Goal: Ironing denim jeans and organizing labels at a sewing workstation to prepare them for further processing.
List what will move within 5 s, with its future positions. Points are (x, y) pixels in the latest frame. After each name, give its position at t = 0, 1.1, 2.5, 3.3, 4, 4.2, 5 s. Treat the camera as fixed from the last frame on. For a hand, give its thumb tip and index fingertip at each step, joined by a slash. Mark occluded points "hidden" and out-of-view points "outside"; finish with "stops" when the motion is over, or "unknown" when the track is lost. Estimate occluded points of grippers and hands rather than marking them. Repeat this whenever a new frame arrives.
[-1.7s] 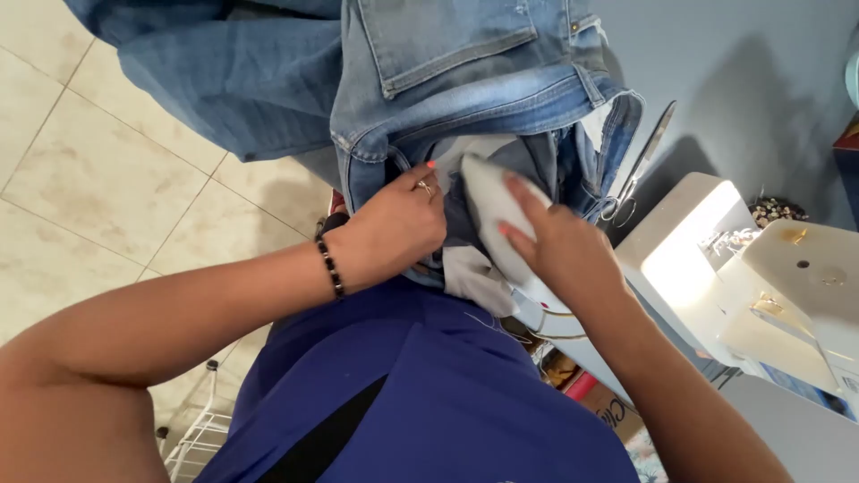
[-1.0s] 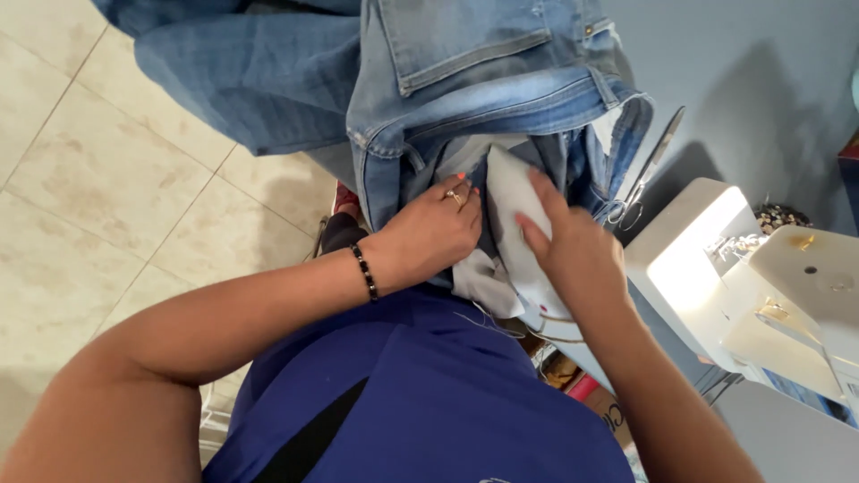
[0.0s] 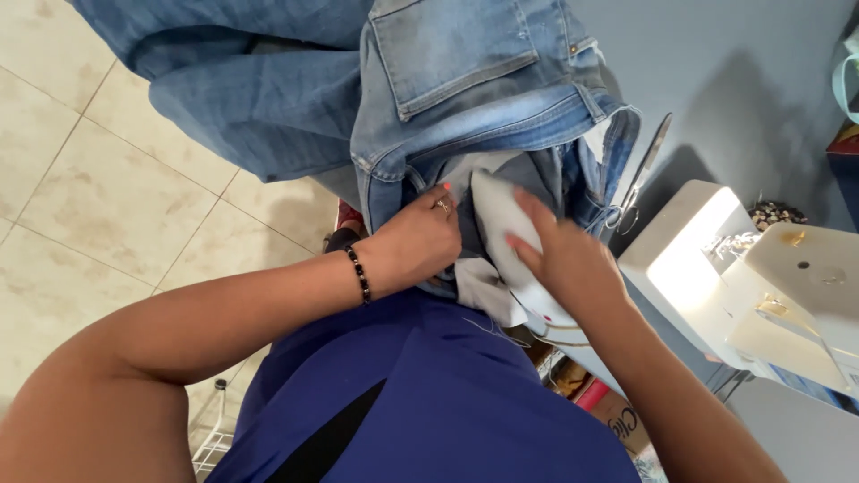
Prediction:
white clothes iron: (513, 235) (629, 387) (724, 437) (743, 449) stops
blue denim jeans: (436, 121) (434, 115) (528, 182) stops
white iron power cord with plug: hidden (543, 344) hidden hidden (499, 318) (559, 363) (672, 440)
left hand: (452, 225)/(450, 221) (443, 228)/(455, 211) (647, 384)/(672, 373) (613, 375)/(626, 369) (630, 425)/(628, 414) (613, 443)/(622, 421) outside
right hand: (510, 244)/(521, 200) (617, 404)/(672, 413) (689, 433)/(707, 444) (603, 439)/(599, 435) (526, 352)/(523, 343) (579, 406)/(566, 405) outside

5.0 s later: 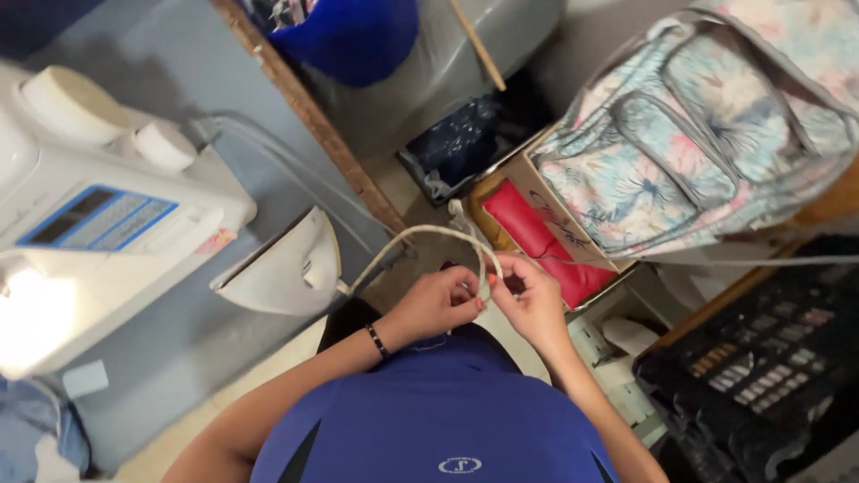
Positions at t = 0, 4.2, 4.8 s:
white iron power cord with plug: (450, 233) outside outside
right hand: (487, 280)/(486, 265) outside unknown

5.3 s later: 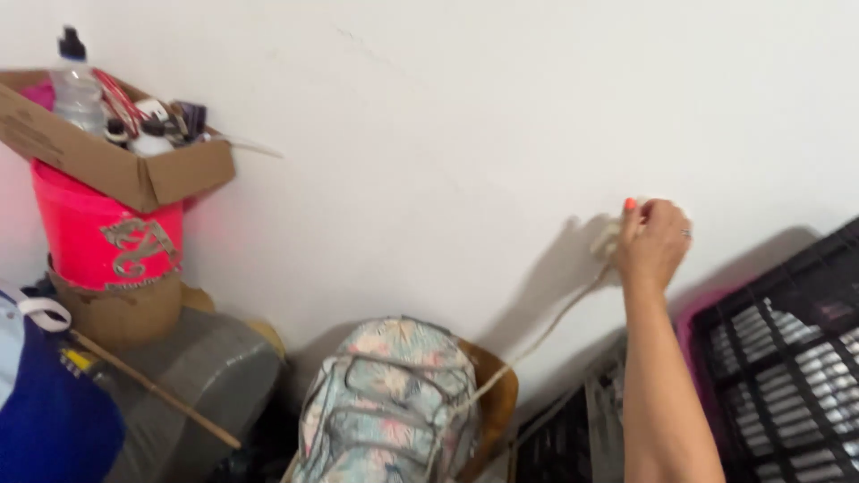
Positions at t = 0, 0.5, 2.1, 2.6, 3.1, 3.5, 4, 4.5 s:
white iron power cord with plug: (550, 326) (541, 357) outside stops
left hand: (395, 477)/(386, 479) (605, 296)/(587, 302) outside outside unknown
right hand: (632, 200)/(646, 216) (641, 277)/(652, 297) unknown

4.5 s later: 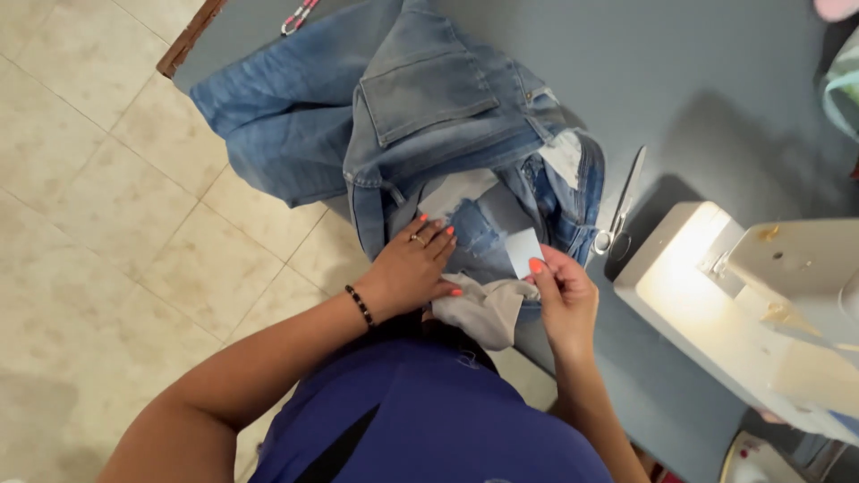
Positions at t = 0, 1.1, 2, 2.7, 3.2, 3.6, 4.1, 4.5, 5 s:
blue denim jeans: (416, 161) (416, 161) (418, 155) (423, 150) (419, 125) (404, 115) (402, 118) (414, 119) (443, 155)
small pale fabric patch: (523, 251) (476, 211) (518, 223) (542, 300) (482, 214) hidden hidden hidden hidden
left hand: (463, 287)/(456, 236) (443, 273)/(463, 223) (462, 224)/(457, 231) (478, 213)/(482, 211) (451, 193)/(479, 209) (438, 163)/(473, 205) (459, 163)/(482, 211) (477, 167)/(491, 221) (501, 284)/(518, 235)
right hand: (533, 259)/(537, 246) (473, 223)/(470, 218) (536, 240)/(532, 240) (560, 270)/(584, 274) (470, 229)/(494, 207) (397, 214)/(420, 152) (421, 231)/(459, 195) (391, 253)/(434, 208) (527, 326)/(544, 324)

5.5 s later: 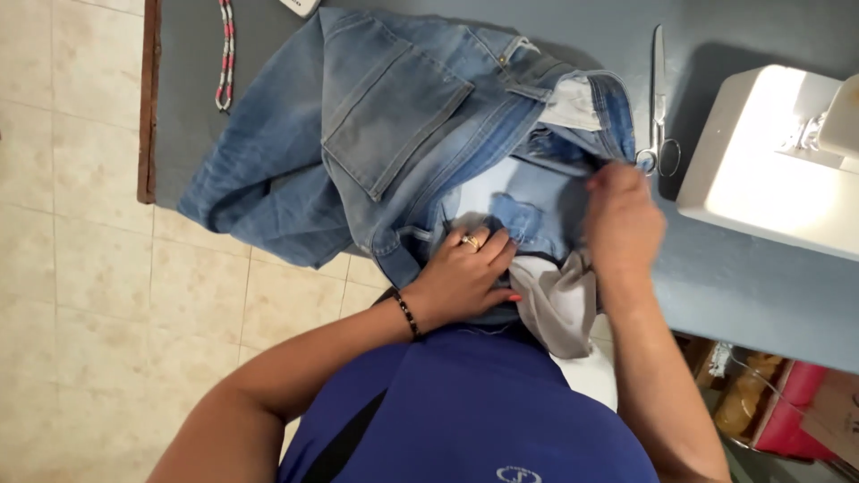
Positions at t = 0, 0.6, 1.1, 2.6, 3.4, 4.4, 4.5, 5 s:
blue denim jeans: (423, 168) (415, 176) (414, 176) (414, 176) (420, 173) (428, 162) (433, 153) (430, 169)
small pale fabric patch: hidden hidden (537, 244) (524, 205) (521, 208) hidden hidden (508, 198)
left hand: (521, 301)/(516, 249) (494, 237)/(505, 185) (533, 242)/(530, 220) (524, 225)/(526, 219) (513, 240)/(534, 211) (510, 242)/(533, 224) stops
right hand: (589, 192)/(604, 188) (530, 234)/(536, 209) (571, 195)/(562, 196) (536, 219)/(548, 207) (578, 249)/(609, 233) (462, 260)/(457, 202) (540, 267)/(564, 223) (533, 218)/(523, 204)

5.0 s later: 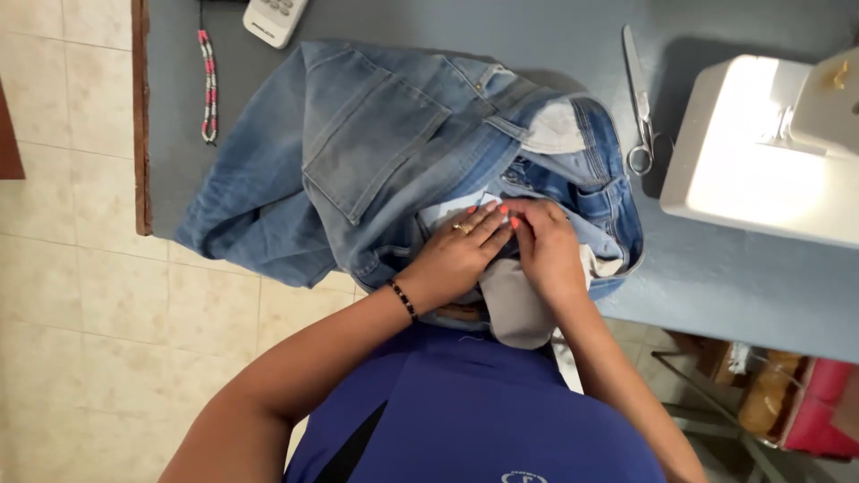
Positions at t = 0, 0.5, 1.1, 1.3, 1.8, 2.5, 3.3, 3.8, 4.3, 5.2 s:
blue denim jeans: (409, 181) (390, 182) stops
small pale fabric patch: (491, 204) (498, 215) (504, 216) (506, 212) (520, 213) (518, 227) hidden hidden hidden outside
plastic patch packet with orange label: hidden hidden hidden hidden outside outside hidden hidden outside (493, 210)
left hand: (491, 250)/(512, 229) (471, 237)/(482, 227) (481, 246)/(499, 226) (480, 254)/(501, 227) (503, 257)/(520, 222) (493, 257)/(522, 229) unknown
right hand: (516, 223)/(505, 210) (505, 224)/(521, 210) (513, 228)/(518, 213) (519, 225)/(522, 211) (844, 180)/(797, 113) outside unknown

